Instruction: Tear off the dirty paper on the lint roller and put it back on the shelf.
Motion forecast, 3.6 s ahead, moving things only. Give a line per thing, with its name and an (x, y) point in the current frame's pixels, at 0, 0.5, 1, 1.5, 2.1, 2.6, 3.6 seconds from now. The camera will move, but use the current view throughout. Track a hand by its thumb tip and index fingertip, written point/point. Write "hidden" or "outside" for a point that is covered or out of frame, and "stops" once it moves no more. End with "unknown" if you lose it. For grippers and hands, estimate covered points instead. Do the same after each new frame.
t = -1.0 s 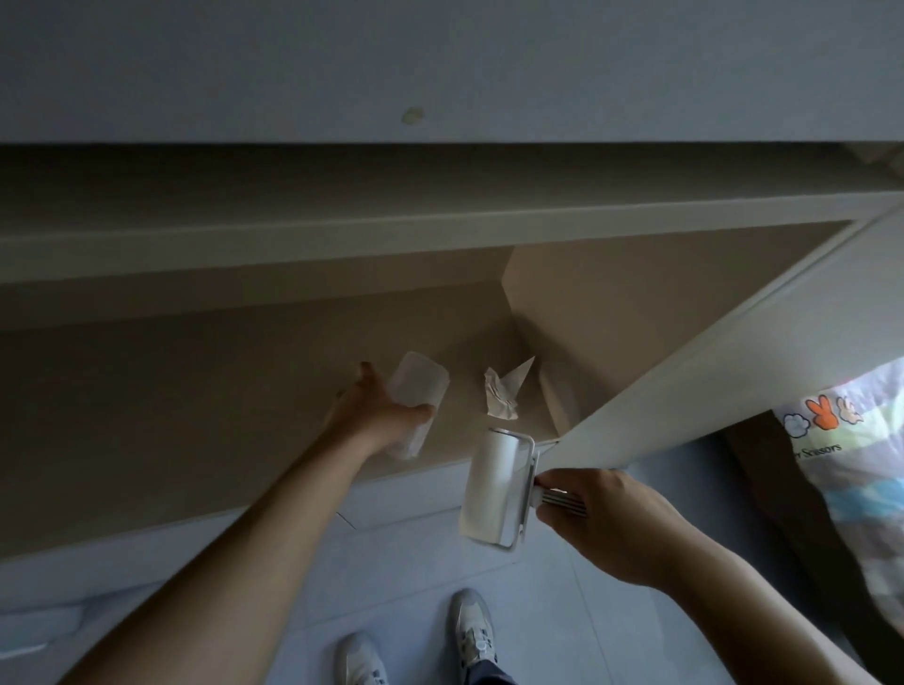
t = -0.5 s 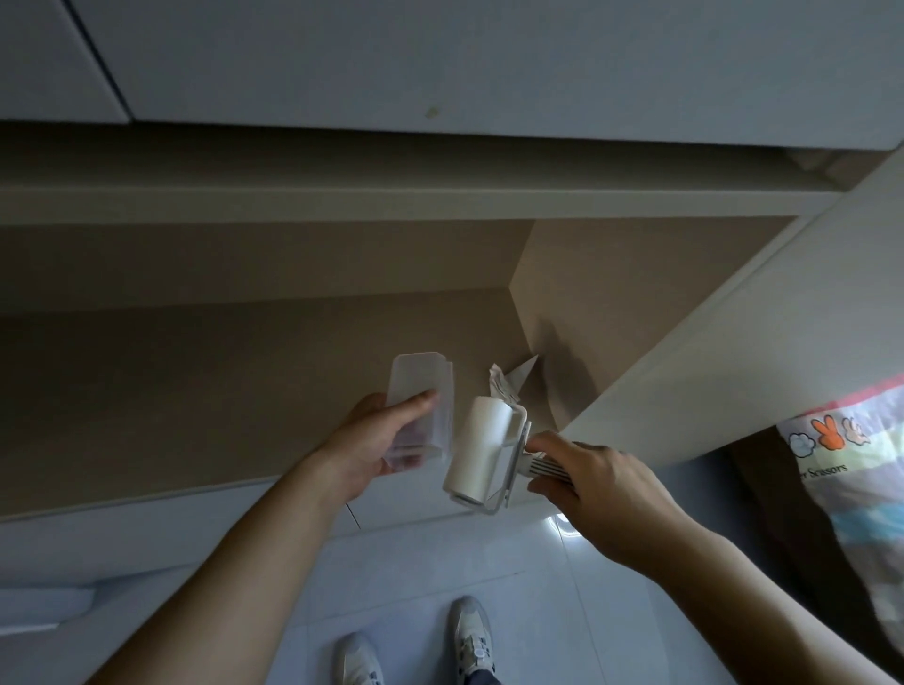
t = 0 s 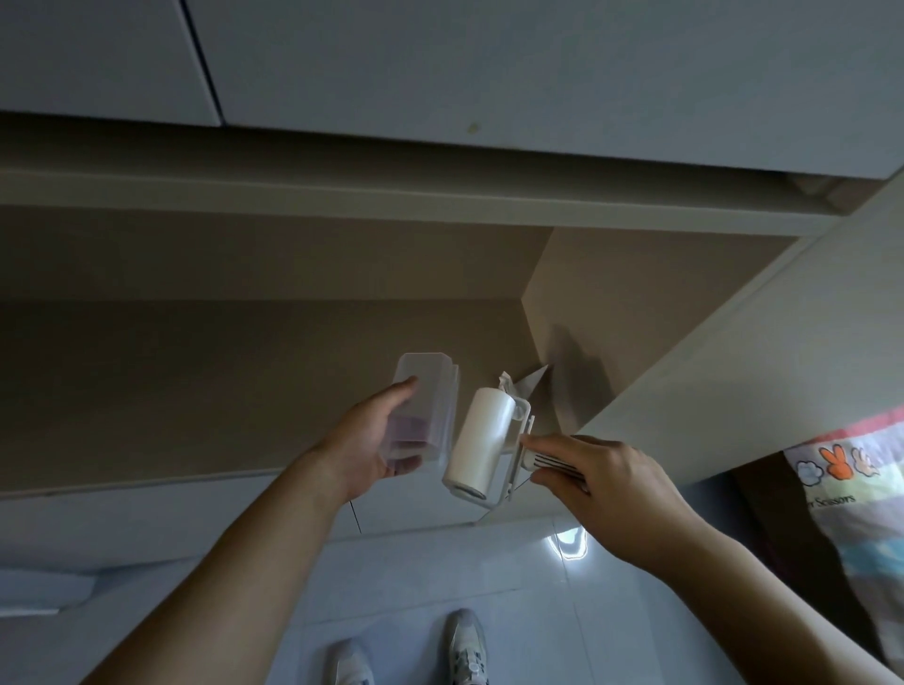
white lint roller: (482, 443) (469, 478) (452, 489) (454, 477) (452, 474) (459, 459) (437, 339)
translucent plastic roller cover: (422, 407) (416, 391) (459, 395) (460, 396) (457, 392) (464, 389) (442, 335)
left hand: (418, 384)/(425, 404) (405, 366)/(413, 380) (447, 377)/(464, 395) (458, 374)/(456, 391) (451, 375)/(451, 391) (458, 377)/(465, 390) (338, 383)/(344, 402)
right hand: (534, 473)/(518, 441) (531, 483)/(509, 460) (513, 490)/(483, 464) (511, 481)/(487, 457) (510, 479)/(489, 455) (514, 462)/(491, 441) (445, 389)/(442, 367)

